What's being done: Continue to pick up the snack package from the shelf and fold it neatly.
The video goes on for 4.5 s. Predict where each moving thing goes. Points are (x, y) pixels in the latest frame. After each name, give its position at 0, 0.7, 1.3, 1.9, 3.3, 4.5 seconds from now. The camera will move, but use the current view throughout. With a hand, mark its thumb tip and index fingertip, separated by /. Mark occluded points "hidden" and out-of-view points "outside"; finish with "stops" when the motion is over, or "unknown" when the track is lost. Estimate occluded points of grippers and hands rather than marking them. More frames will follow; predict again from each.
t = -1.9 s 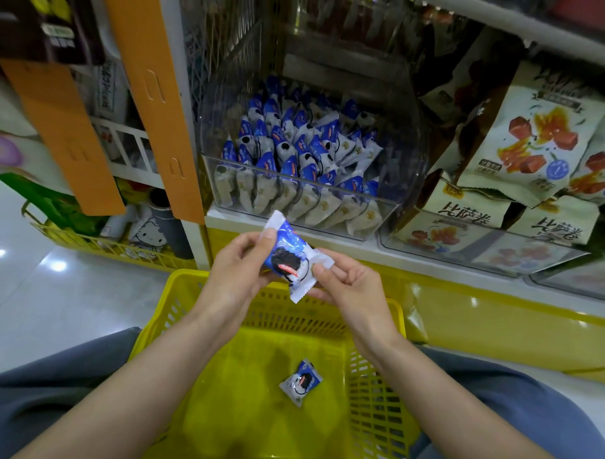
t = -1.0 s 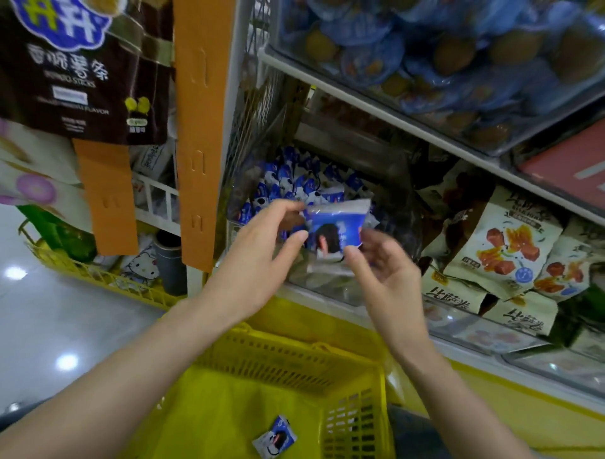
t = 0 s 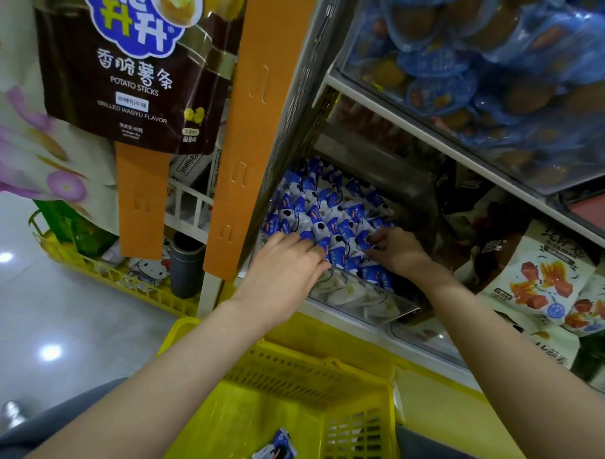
blue and white cookie packet: hidden hidden (297, 180) (321, 171) (311, 376) (317, 370)
left hand: (329, 258)/(322, 257) (304, 255)/(299, 258) (302, 252)/(300, 259) (305, 248)/(308, 249) (314, 335)/(318, 346) (321, 332)/(323, 346)
right hand: (364, 250)/(370, 239) (353, 210)/(352, 210) (284, 185)/(302, 175) (333, 165)/(339, 158) (319, 342)/(315, 342) (325, 349)/(329, 352)

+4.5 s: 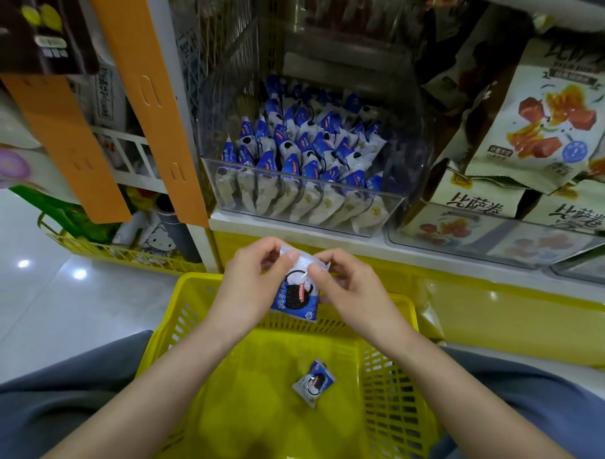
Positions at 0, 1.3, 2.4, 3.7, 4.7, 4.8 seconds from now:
blue and white cookie packet: (297, 286) (302, 298) (306, 266) (294, 265) (307, 269) (309, 266)
left hand: (296, 249)/(298, 262) (308, 246)/(298, 271) (313, 252)/(322, 245) (294, 247)/(278, 219) (294, 247)/(290, 258) (296, 246)/(296, 265)
right hand: (303, 265)/(304, 265) (314, 266)/(311, 269) (308, 269)/(308, 238) (306, 267)/(305, 249) (298, 266)/(299, 237) (301, 263)/(302, 233)

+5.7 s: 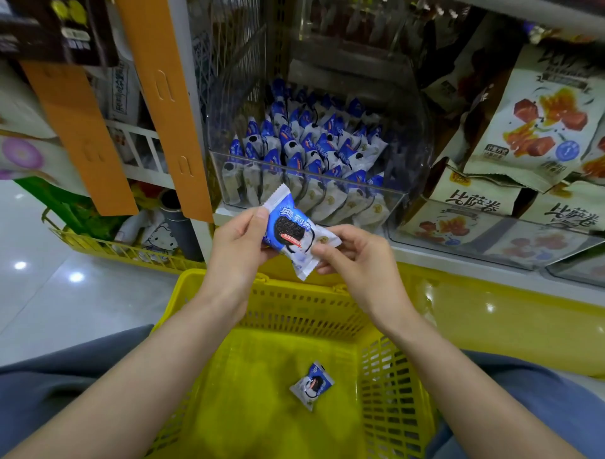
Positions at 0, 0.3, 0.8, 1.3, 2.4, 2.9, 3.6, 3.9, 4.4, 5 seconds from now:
blue and white cookie packet: (294, 234) (288, 230) (327, 179) (280, 80) (260, 106) hidden hidden hidden hidden hidden
blue and white cookie packet: hidden hidden hidden hidden hidden hidden (284, 77) (279, 188) (297, 247) (296, 276)
left hand: (266, 208)/(290, 213) (293, 198)/(297, 207) (265, 157)/(263, 160) (261, 158)/(256, 173) (261, 160)/(260, 168) (237, 169)/(246, 162) (245, 143)/(253, 140) (256, 173)/(272, 179) (303, 245)/(299, 217) (295, 232)/(300, 248)
right hand: (311, 246)/(307, 235) (294, 252)/(294, 227) (332, 195)/(328, 182) (281, 74)/(282, 91) (253, 118)/(255, 94) (266, 113)/(284, 116) (288, 55)/(297, 37) (287, 182)/(290, 150) (306, 232)/(304, 223) (295, 243)/(299, 245)

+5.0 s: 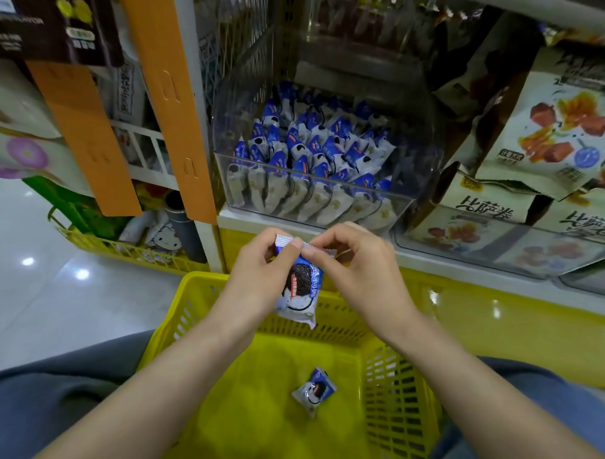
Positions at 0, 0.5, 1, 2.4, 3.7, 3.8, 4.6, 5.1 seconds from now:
blue and white cookie packet: (300, 282) (309, 224) (314, 257) (324, 257) (312, 259) (314, 257) (320, 255) (319, 260)
left hand: (299, 237)/(304, 253) (294, 215)/(289, 205) (313, 232)/(319, 238) (322, 234)/(325, 235) (308, 236)/(307, 224) (312, 237)/(304, 215) (306, 238)/(306, 238) (313, 243)/(313, 234)
right hand: (299, 248)/(303, 250) (338, 223)/(330, 231) (321, 244)/(325, 223) (321, 241)/(323, 227) (318, 246)/(310, 235) (321, 244)/(311, 237) (312, 239)/(330, 234) (311, 253)/(314, 229)

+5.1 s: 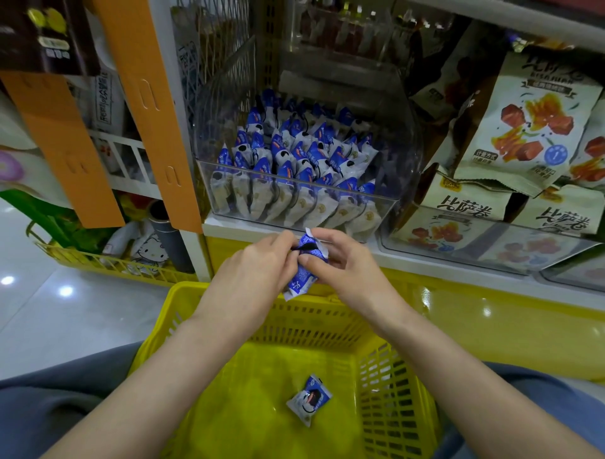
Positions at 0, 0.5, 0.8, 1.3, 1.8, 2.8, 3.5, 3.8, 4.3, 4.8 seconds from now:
blue and white cookie packet: (305, 264) (301, 258) (315, 253) (298, 238) (312, 194) (272, 115) hidden hidden hidden hidden
blue and white cookie packet: hidden hidden hidden hidden hidden hidden hidden hidden (284, 110) (289, 85)
left hand: (299, 247)/(299, 239) (285, 236)/(290, 258) (300, 230)/(316, 237) (272, 213)/(284, 216) (272, 175)/(268, 143) (258, 164)/(255, 179) (256, 162)/(252, 179) (258, 162)/(254, 180) (258, 164)/(253, 181) (254, 157)/(264, 160)
right hand: (298, 257)/(300, 234) (291, 252)/(301, 224) (290, 264)/(316, 214) (305, 241)/(296, 231) (317, 207)/(320, 188) (267, 122)/(280, 124) (255, 119)/(264, 114) (263, 106)/(269, 128) (276, 121)/(291, 129) (304, 50)/(303, 54)

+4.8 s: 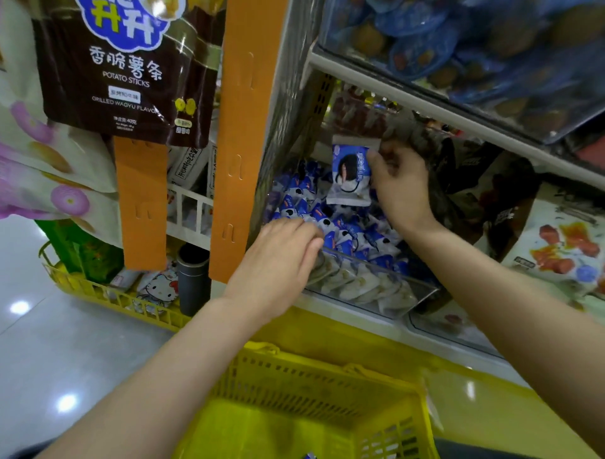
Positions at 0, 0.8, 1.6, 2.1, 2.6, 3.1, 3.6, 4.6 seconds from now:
blue and white cookie packet: (351, 171) (339, 366) (346, 332) (343, 366) (352, 367) (342, 334) (340, 347) (345, 355)
left hand: (321, 234)/(324, 235) (345, 326)/(337, 342) (325, 304)/(335, 313) (346, 325)/(352, 333) (346, 327)/(340, 321) (343, 320)/(344, 312) (345, 326)/(346, 317) (345, 335)/(345, 326)
right hand: (371, 149)/(366, 150) (343, 332)/(348, 344) (349, 364)/(347, 339) (347, 341)/(350, 336) (361, 330)/(361, 340) (353, 327)/(350, 318) (354, 336)/(345, 338) (351, 333)/(347, 324)

